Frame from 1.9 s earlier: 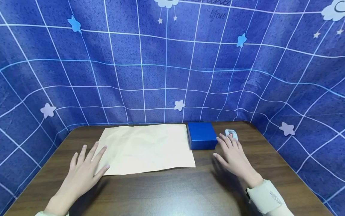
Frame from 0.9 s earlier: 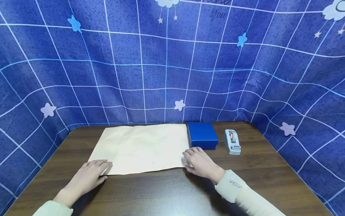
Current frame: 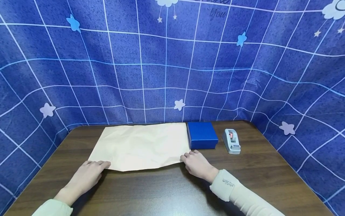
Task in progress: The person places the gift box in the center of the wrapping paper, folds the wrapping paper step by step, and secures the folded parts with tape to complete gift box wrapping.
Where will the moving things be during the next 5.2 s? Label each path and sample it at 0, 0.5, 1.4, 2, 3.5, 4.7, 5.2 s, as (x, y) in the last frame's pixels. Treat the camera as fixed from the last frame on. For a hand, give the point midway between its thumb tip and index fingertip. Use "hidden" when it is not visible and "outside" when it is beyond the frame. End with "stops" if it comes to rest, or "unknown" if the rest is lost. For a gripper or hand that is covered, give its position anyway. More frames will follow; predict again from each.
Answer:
cream and mint wrapping paper: (144, 146) (143, 145) (141, 152) (140, 162) stops
left hand: (102, 168) (97, 163) (89, 166) (90, 185) (110, 174) (165, 141) (174, 142)
right hand: (181, 162) (183, 156) (184, 159) (185, 174) (189, 163) (210, 136) (208, 136)

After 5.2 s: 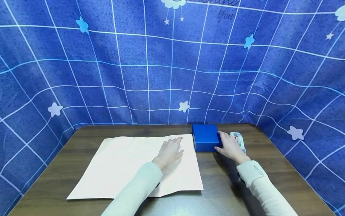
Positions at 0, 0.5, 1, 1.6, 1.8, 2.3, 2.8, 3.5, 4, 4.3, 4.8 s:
blue gift box: (207, 137) (207, 138) (208, 138) (207, 139) (207, 139) (207, 138) (207, 134) (195, 134) (175, 139) (165, 141) (149, 146)
left hand: (179, 143) (188, 145) (191, 145) (191, 147) (192, 147) (192, 146) (191, 142) (178, 142) (159, 147) (147, 149) (132, 154)
right hand: (213, 139) (213, 142) (214, 143) (215, 141) (215, 141) (215, 139) (215, 136) (202, 136) (184, 141) (174, 143) (161, 148)

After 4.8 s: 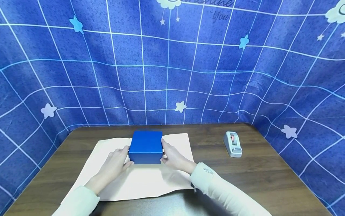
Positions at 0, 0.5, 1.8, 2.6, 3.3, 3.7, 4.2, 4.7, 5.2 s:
cream and mint wrapping paper: (140, 166) (140, 166) (153, 164) (172, 160) (176, 160) stops
blue gift box: (146, 147) (140, 153) (154, 152) (176, 148) (177, 148) (177, 149) stops
left hand: (128, 155) (122, 162) (137, 163) (158, 160) (160, 158) (159, 159) (160, 158) (160, 154) (162, 148)
right hand: (157, 148) (154, 154) (166, 153) (186, 152) (186, 152) (186, 153) (188, 155) (187, 155) (199, 148)

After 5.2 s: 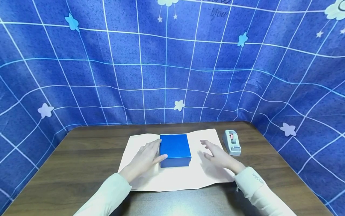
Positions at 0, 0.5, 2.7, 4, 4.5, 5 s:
right hand: (198, 147) (217, 148) (201, 149) (183, 146) (181, 149) (179, 150)

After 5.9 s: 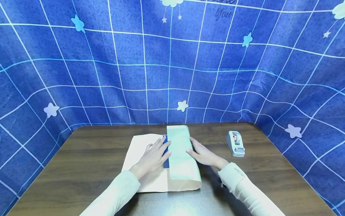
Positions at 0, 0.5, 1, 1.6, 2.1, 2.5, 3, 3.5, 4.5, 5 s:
right hand: (185, 142) (183, 136) (186, 131) (185, 130) (184, 131) (185, 143) (189, 152) (190, 163) (186, 152) (182, 152)

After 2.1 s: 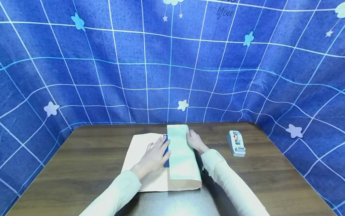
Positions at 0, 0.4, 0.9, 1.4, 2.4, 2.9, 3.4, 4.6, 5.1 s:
right hand: (185, 130) (186, 142) (190, 151) (190, 163) (186, 151) (182, 151) stops

